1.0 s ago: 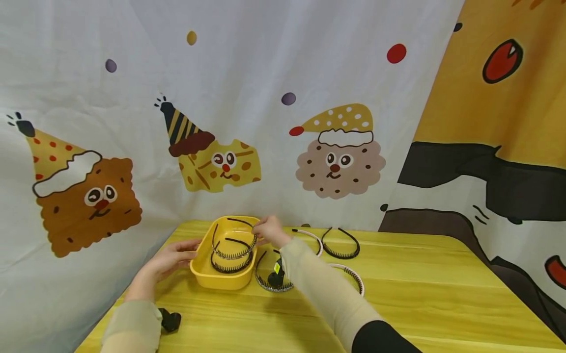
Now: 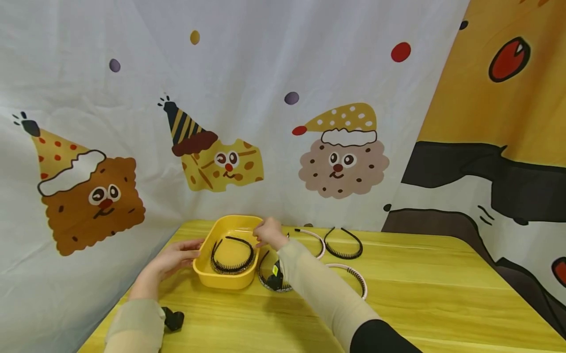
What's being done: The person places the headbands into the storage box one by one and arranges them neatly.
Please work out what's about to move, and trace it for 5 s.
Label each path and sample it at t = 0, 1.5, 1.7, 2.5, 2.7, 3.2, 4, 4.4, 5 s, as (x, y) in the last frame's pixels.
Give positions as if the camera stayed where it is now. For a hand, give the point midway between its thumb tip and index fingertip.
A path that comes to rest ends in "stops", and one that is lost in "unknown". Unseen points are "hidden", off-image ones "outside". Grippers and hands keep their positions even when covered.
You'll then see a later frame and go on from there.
right hand: (254, 235) (330, 239) (342, 244) (361, 264) (360, 265) (357, 270) stops

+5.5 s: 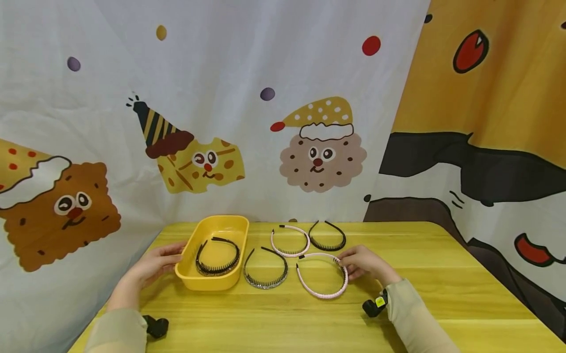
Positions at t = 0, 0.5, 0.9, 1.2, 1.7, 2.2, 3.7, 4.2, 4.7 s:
pink toothed headband: (322, 276) (322, 268) (322, 265) (320, 262) (317, 257) (314, 253) (293, 252) (284, 250) (273, 247)
right hand: (339, 263) (341, 258) (342, 257) (340, 255) (338, 251) (335, 247) (314, 246) (303, 243) (293, 240)

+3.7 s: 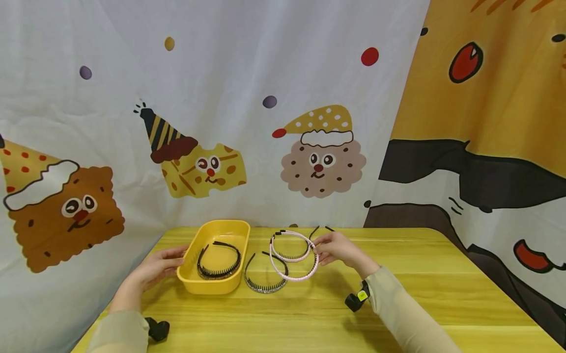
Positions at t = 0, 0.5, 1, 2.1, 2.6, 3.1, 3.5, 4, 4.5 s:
pink toothed headband: (294, 256) (285, 254) (274, 251) (254, 237) (240, 236) (232, 235) (226, 238) (220, 243) (219, 245)
right hand: (314, 250) (304, 247) (294, 244) (275, 232) (262, 231) (253, 230) (246, 233) (241, 238) (239, 241)

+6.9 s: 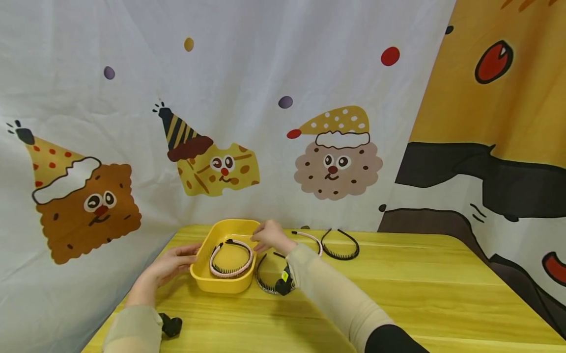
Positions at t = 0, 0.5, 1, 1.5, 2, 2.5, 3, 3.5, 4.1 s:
right hand: (252, 238) (264, 233) (292, 228) (329, 227) (354, 228) (359, 236) (361, 242) (358, 245) (358, 247)

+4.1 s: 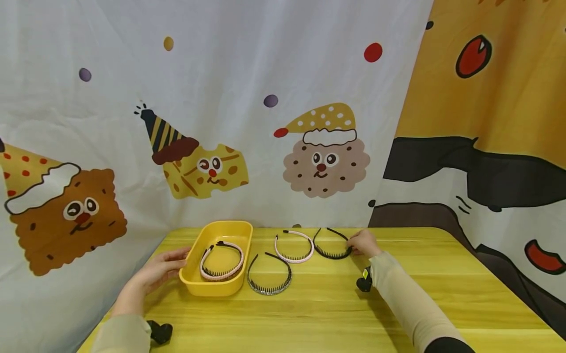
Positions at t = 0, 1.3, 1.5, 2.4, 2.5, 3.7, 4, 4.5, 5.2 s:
black toothed headband: (333, 244) (344, 251) (345, 251) (345, 248) (345, 246) (341, 237) (340, 237) (334, 236) (327, 237)
right hand: (349, 244) (360, 246) (362, 245) (363, 242) (363, 241) (360, 232) (359, 231) (353, 231) (346, 231)

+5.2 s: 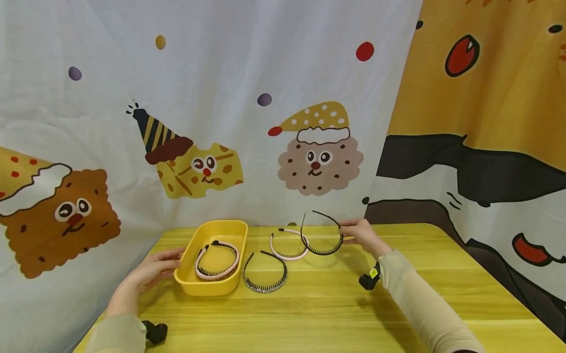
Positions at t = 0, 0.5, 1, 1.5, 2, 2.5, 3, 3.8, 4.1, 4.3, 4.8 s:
black toothed headband: (322, 234) (315, 234) (310, 233) (303, 234) (295, 235) (290, 235) (282, 232) (269, 234) (266, 235) (265, 235) (258, 233)
right hand: (340, 228) (334, 227) (329, 226) (323, 227) (314, 229) (310, 227) (302, 225) (288, 226) (286, 226) (284, 225) (277, 223)

